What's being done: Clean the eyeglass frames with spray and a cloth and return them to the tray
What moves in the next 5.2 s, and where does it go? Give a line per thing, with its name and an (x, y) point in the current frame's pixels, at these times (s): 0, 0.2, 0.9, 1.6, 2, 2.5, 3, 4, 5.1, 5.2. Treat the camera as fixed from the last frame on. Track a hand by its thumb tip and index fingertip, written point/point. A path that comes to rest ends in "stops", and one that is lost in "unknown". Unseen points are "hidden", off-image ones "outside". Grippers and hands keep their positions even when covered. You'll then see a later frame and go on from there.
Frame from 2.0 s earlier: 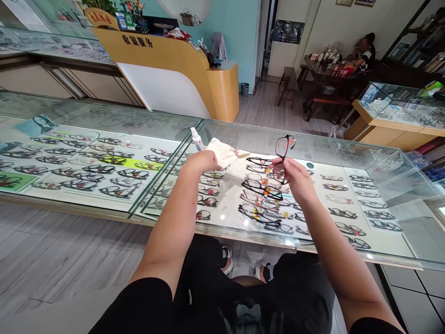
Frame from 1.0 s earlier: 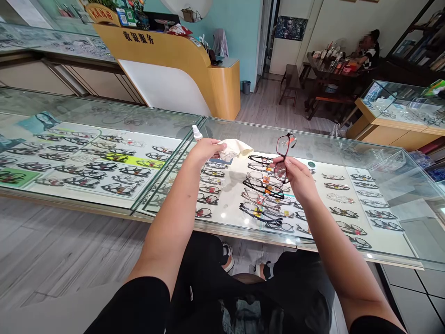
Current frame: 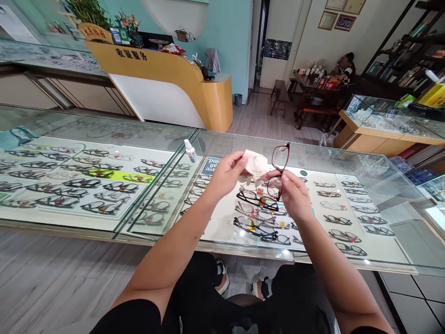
dark red eyeglasses: (279, 171) (280, 172) (272, 174) (269, 175) (265, 178) (264, 179) (263, 182) stops
cream cleaning cloth: (256, 165) (258, 166) (247, 159) (258, 173) (255, 180) (255, 174) (258, 174) (257, 177) stops
left hand: (252, 157)/(255, 160) (255, 159)/(258, 164) (239, 147)/(243, 151) (253, 158)/(258, 165) (264, 169)/(251, 172) (265, 170)/(261, 165) (266, 179)/(261, 177) (258, 166)/(263, 176) (269, 179)/(264, 174) (266, 174)/(263, 173)
right hand: (281, 175)/(268, 177) (283, 176)/(268, 177) (274, 176)/(262, 179) (270, 177)/(259, 183) (264, 184)/(253, 190) (263, 187)/(252, 194) (262, 188)/(252, 197) (268, 185)/(257, 195) (264, 186)/(257, 200) (263, 187)/(256, 200)

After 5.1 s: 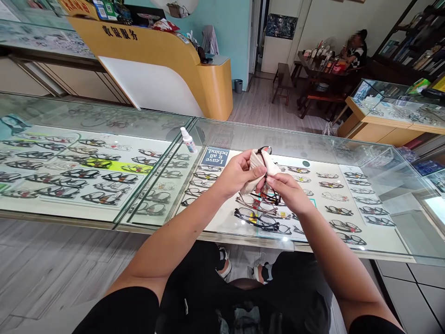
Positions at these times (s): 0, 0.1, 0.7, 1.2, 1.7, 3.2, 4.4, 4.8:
dark red eyeglasses: (266, 173) (265, 174) (268, 173) (265, 174) (263, 173) (271, 167) (264, 174) (279, 166)
cream cleaning cloth: (259, 167) (259, 169) (259, 166) (256, 169) (255, 172) (259, 164) (255, 173) (253, 156)
left hand: (271, 170)/(266, 164) (269, 164)/(265, 163) (267, 172)/(268, 161) (261, 155)/(262, 168) (266, 159)/(260, 164) (268, 165)/(265, 165) (268, 160)/(262, 171) (248, 143)/(253, 149)
right hand: (266, 177)/(258, 192) (265, 178)/(257, 192) (270, 173)/(260, 185) (266, 177)/(258, 189) (263, 179)/(255, 190) (274, 169)/(260, 177) (262, 179)/(250, 191) (280, 169)/(266, 173)

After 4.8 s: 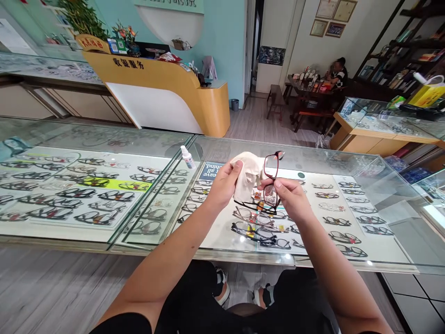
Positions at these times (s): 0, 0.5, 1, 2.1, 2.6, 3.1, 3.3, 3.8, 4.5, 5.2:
dark red eyeglasses: (272, 179) (271, 185) (270, 190) (268, 180) (273, 177) (265, 184) (264, 186) (262, 190) stops
cream cleaning cloth: (248, 171) (254, 165) (259, 177) (266, 202) (258, 186) (257, 187) (253, 190) (249, 196) (251, 197) (253, 194)
left hand: (243, 160)/(248, 165) (255, 184)/(258, 174) (258, 184)/(262, 184) (276, 194)/(263, 196) (258, 173)/(254, 184) (260, 177)/(252, 188) (264, 182)/(256, 190) (265, 186)/(256, 185) (267, 188)/(258, 187) (268, 190)/(259, 186)
right hand: (273, 182)/(261, 186) (275, 185)/(261, 192) (273, 185)/(270, 200) (269, 181)/(266, 184) (276, 178)/(271, 180) (267, 184)/(262, 191) (265, 185)/(262, 193) (262, 189)/(261, 199) stops

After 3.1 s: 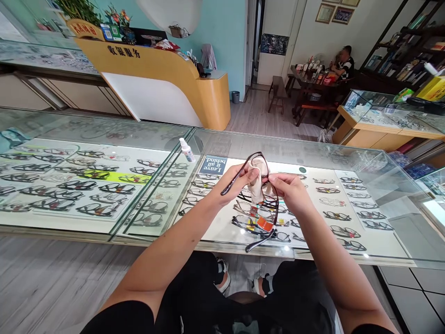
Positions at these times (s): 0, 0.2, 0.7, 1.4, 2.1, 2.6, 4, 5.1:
dark red eyeglasses: (266, 177) (265, 179) (263, 183) (264, 186) (264, 185) (269, 181) (263, 171) (270, 169)
cream cleaning cloth: (257, 181) (253, 184) (249, 190) (252, 191) (253, 188) (257, 182) (252, 190) (264, 190)
left hand: (261, 170)/(253, 181) (266, 175)/(257, 183) (266, 180)/(256, 179) (269, 181)/(259, 181) (269, 184)/(259, 180) (266, 178)/(262, 173) (261, 167)/(258, 177) (278, 181)/(267, 186)
right hand: (268, 177)/(263, 184) (266, 179)/(263, 187) (263, 182)/(262, 193) (264, 184)/(265, 195) (265, 182)/(264, 193) (268, 176)/(264, 187) (276, 182)/(266, 179) (271, 175)/(272, 176)

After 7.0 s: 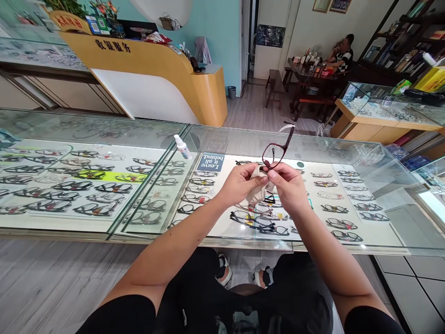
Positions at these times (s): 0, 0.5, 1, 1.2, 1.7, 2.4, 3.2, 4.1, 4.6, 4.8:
dark red eyeglasses: (269, 167) (289, 154) (299, 150) (293, 152) (293, 147) (270, 217) hidden hidden hidden hidden
cream cleaning cloth: (258, 185) (258, 173) (211, 149) (211, 152) (206, 163) (205, 164) stops
left hand: (274, 182)/(263, 180) (256, 160)/(258, 162) (211, 136)/(211, 144) (211, 150)/(214, 153) (223, 171)/(220, 159) (259, 235)/(271, 189) unknown
right hand: (268, 173)/(269, 172) (292, 157)/(289, 159) (301, 154)/(299, 156) (296, 156)/(295, 158) (293, 153)/(290, 150) (295, 214)/(285, 219) unknown

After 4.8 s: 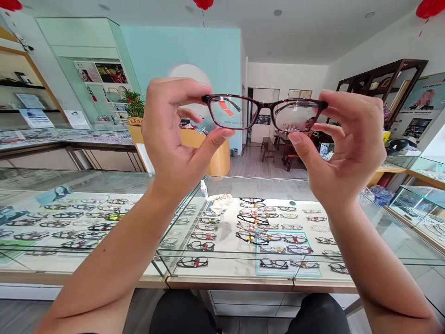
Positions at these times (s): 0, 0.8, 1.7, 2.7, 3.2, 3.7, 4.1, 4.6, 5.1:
dark red eyeglasses: (264, 111) (254, 184) (253, 190) (255, 191) (256, 201) (257, 203) (257, 204) (258, 204) (262, 195)
left hand: (238, 141)/(212, 87) (245, 188)/(240, 180) (247, 194)/(238, 187) (247, 195)/(243, 189) (251, 203)/(250, 195) (252, 205)/(253, 197) (251, 204)/(252, 196) (250, 200)/(250, 190) (260, 194)/(261, 196)
right hand: (293, 136)/(319, 83) (264, 189)/(267, 181) (262, 194)/(265, 187) (263, 194)/(268, 189) (263, 195)/(260, 199) (259, 205)/(260, 209) (259, 204)/(262, 205) (260, 202)/(260, 205) (261, 195)/(262, 197)

